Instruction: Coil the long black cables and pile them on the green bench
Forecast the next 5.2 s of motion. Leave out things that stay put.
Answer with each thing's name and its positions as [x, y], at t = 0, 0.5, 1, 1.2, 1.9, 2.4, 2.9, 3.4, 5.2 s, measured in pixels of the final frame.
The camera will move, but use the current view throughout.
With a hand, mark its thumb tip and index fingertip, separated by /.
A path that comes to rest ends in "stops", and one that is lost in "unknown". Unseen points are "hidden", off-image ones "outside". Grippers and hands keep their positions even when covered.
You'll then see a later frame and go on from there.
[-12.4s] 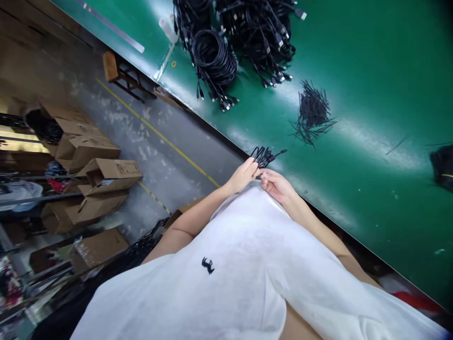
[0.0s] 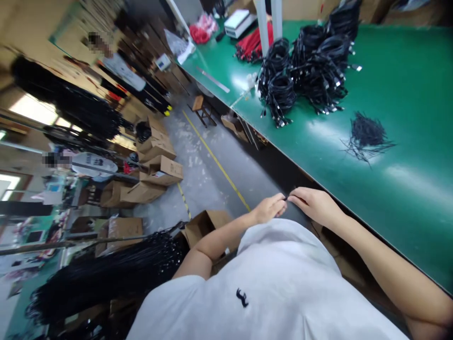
long black cable: [287, 198] [222, 169] [262, 177] [267, 209] [228, 176] [307, 215] [262, 192] [298, 212] [422, 206]
left hand: [286, 205]/[286, 210] [191, 158]/[201, 152] [248, 187]/[259, 184] [272, 212]/[282, 211] [213, 165]/[224, 158] [300, 208]/[301, 221] [249, 173]/[261, 171] [303, 216]/[304, 222] [438, 235]/outside
right hand: [291, 198]/[291, 203] [327, 197]/[323, 201] [310, 193]/[309, 188] [295, 201]/[289, 194] [328, 225]/[317, 223] [327, 198]/[318, 201] [326, 209]/[320, 214] [315, 219]/[315, 228] unknown

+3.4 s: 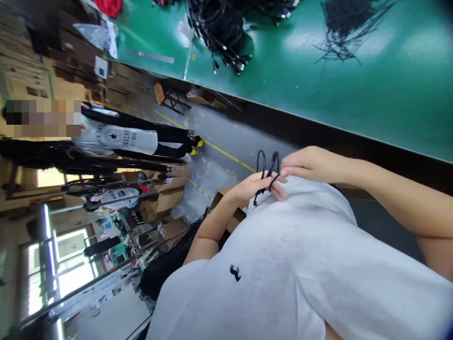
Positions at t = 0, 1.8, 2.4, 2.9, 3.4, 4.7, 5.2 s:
long black cable: [268, 172] [398, 105] outside outside [324, 120] [393, 53] [291, 71]
left hand: [273, 175]/[280, 179] [419, 137]/[437, 152] unknown

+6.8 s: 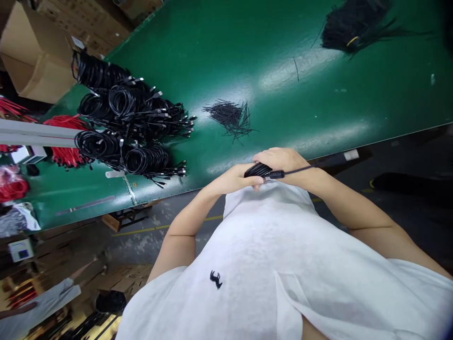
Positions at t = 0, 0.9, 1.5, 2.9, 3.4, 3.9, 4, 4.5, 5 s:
long black cable: [259, 171] [249, 146] [258, 167] [222, 168] [222, 172] [212, 173] [210, 170] [205, 160] [215, 159]
left hand: [269, 181]/[260, 188] [241, 141]/[246, 155] [252, 150]/[256, 173] [223, 169]/[226, 180] [232, 175]/[234, 183] [222, 178]/[223, 183] [219, 176]/[220, 182] [208, 163]/[217, 171] [217, 164]/[223, 166]
right hand: [257, 169]/[255, 167] [254, 145]/[257, 154] [259, 147]/[254, 148] [227, 173]/[225, 170] [229, 177]/[234, 175] [265, 83]/[267, 84] [275, 83]/[274, 86] [246, 160]/[247, 156] [219, 162]/[226, 163]

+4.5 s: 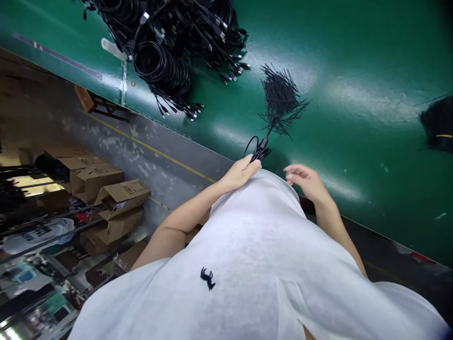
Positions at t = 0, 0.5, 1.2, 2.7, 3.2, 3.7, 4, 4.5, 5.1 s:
long black cable: [258, 150] [269, 160] [263, 168] hidden hidden [219, 170] [256, 140] [287, 131] [250, 103]
left hand: [261, 159]/[258, 168] [273, 170]/[271, 171] [269, 168]/[274, 158] unknown
right hand: [287, 175]/[288, 171] [272, 166]/[273, 169] [267, 174]/[263, 171] unknown

